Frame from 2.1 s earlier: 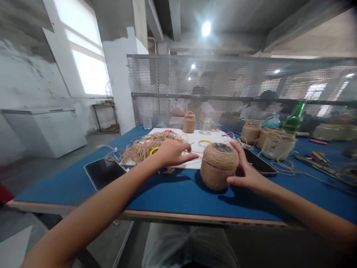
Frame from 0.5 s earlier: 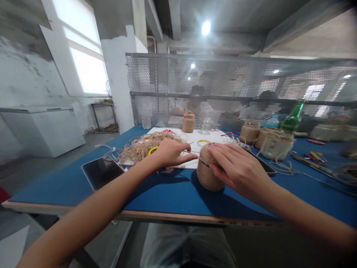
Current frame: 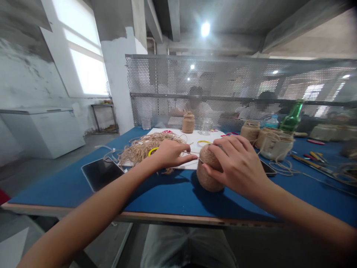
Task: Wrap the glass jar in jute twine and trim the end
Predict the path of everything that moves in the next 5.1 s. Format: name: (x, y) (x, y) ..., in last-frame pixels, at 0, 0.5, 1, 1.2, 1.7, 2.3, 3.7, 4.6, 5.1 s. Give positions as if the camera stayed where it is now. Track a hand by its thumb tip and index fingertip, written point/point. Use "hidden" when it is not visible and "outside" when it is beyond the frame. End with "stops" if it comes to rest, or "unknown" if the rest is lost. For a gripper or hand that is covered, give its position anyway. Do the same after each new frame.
left hand: (196, 158)/(188, 152) (196, 157)/(188, 153) (197, 159)/(189, 153) (197, 159)/(189, 153) (198, 161)/(189, 155) (197, 161)/(191, 154) (197, 162)/(190, 155) (199, 164)/(192, 157) (200, 165)/(192, 157)
right hand: (209, 161)/(210, 152) (219, 185)/(244, 138) (218, 177)/(225, 142) (218, 180)/(224, 142) (215, 177)/(222, 143) (209, 177)/(224, 147) (217, 174)/(222, 143) (217, 178)/(220, 146) (215, 184)/(230, 145)

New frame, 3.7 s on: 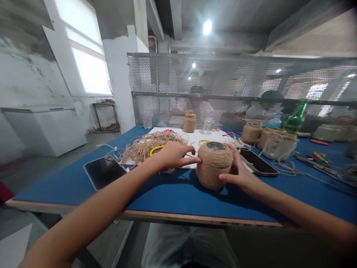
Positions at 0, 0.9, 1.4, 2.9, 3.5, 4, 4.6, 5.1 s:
twine-wrapped glass jar: (214, 165) (214, 166) (214, 167) (214, 167) (216, 169) (217, 170) stops
jute twine strand: (194, 156) (194, 157) (194, 158) (194, 158) (195, 159) (195, 159) (195, 161) (198, 163)
left hand: (199, 161)/(192, 155) (201, 163)/(194, 156) (203, 164)/(195, 157) (203, 165)/(197, 158) (205, 169)/(197, 158) (206, 168)/(198, 159) (206, 171)/(199, 159) (212, 174)/(198, 162)
right hand: (219, 174)/(225, 143) (219, 177)/(223, 146) (217, 183)/(232, 145) (216, 183)/(233, 146) (220, 182)/(224, 146) (217, 190)/(233, 147) (224, 184)/(220, 144) (216, 187)/(232, 149)

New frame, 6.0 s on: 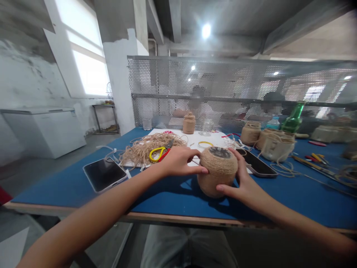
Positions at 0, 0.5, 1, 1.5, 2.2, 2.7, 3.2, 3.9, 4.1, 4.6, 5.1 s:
left hand: (207, 173)/(198, 161) (201, 169)/(194, 164) (197, 168)/(187, 162) (199, 166)/(187, 163) (201, 165)/(191, 167) (202, 167)/(194, 167) (205, 169)/(196, 161) stops
right hand: (217, 185)/(230, 149) (223, 179)/(223, 148) (217, 174)/(208, 154) (218, 174)/(208, 155) (222, 185)/(246, 144) (218, 184)/(231, 148) (224, 187)/(227, 146) (224, 184)/(226, 144) (219, 185)/(230, 147) (223, 179)/(222, 146) (213, 178)/(225, 145)

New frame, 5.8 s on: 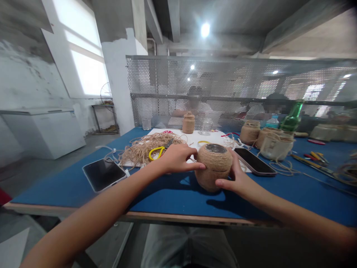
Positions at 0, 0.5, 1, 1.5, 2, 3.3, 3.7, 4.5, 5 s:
right hand: (215, 180)/(225, 147) (218, 181)/(223, 145) (215, 181)/(228, 145) (221, 180)/(221, 145) (215, 181)/(229, 146) (216, 179)/(223, 145) (219, 191)/(227, 146) (221, 185)/(218, 149) (216, 183)/(223, 146)

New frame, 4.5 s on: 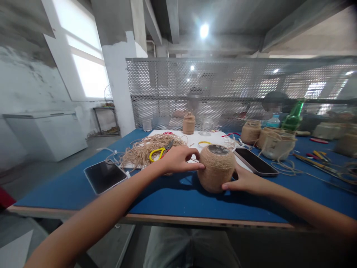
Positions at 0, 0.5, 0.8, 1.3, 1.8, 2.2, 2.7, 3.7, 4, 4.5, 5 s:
left hand: (204, 168)/(197, 161) (207, 171)/(197, 163) (204, 170)/(196, 161) (206, 171)/(196, 162) (207, 173)/(196, 163) (206, 170)/(198, 163) (207, 172)/(198, 162) (204, 168)/(197, 162) (201, 165)/(195, 165) (199, 163)/(187, 166) (197, 164)/(185, 169)
right hand: (222, 186)/(218, 149) (216, 183)/(223, 147) (222, 184)/(213, 152) (216, 187)/(231, 150) (218, 184)/(226, 148) (224, 187)/(225, 146) (218, 182)/(226, 146) (223, 183)/(225, 146) (228, 184)/(224, 147) stops

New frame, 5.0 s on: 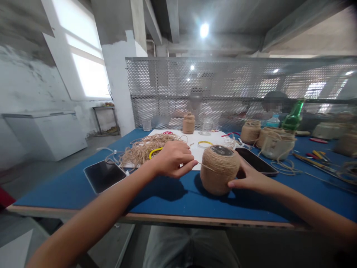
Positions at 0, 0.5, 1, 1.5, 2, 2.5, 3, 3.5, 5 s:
jute twine strand: (198, 162) (199, 162) (200, 161) (196, 164) (196, 166) (195, 165) (195, 166) (187, 171) (185, 174)
left hand: (196, 163)/(185, 168) (198, 163)/(186, 166) (201, 163)/(190, 168) (203, 167)/(203, 155) (209, 173)/(201, 157) (205, 170)/(203, 154) (209, 172)/(202, 156) (203, 166)/(202, 149) (206, 167)/(206, 157)
right hand: (227, 184)/(222, 148) (228, 183)/(223, 147) (222, 186)/(232, 146) (228, 181)/(219, 147) (217, 182)/(228, 148) (223, 183)/(218, 147) (218, 182)/(233, 147) (222, 180)/(226, 147) (224, 179)/(235, 148)

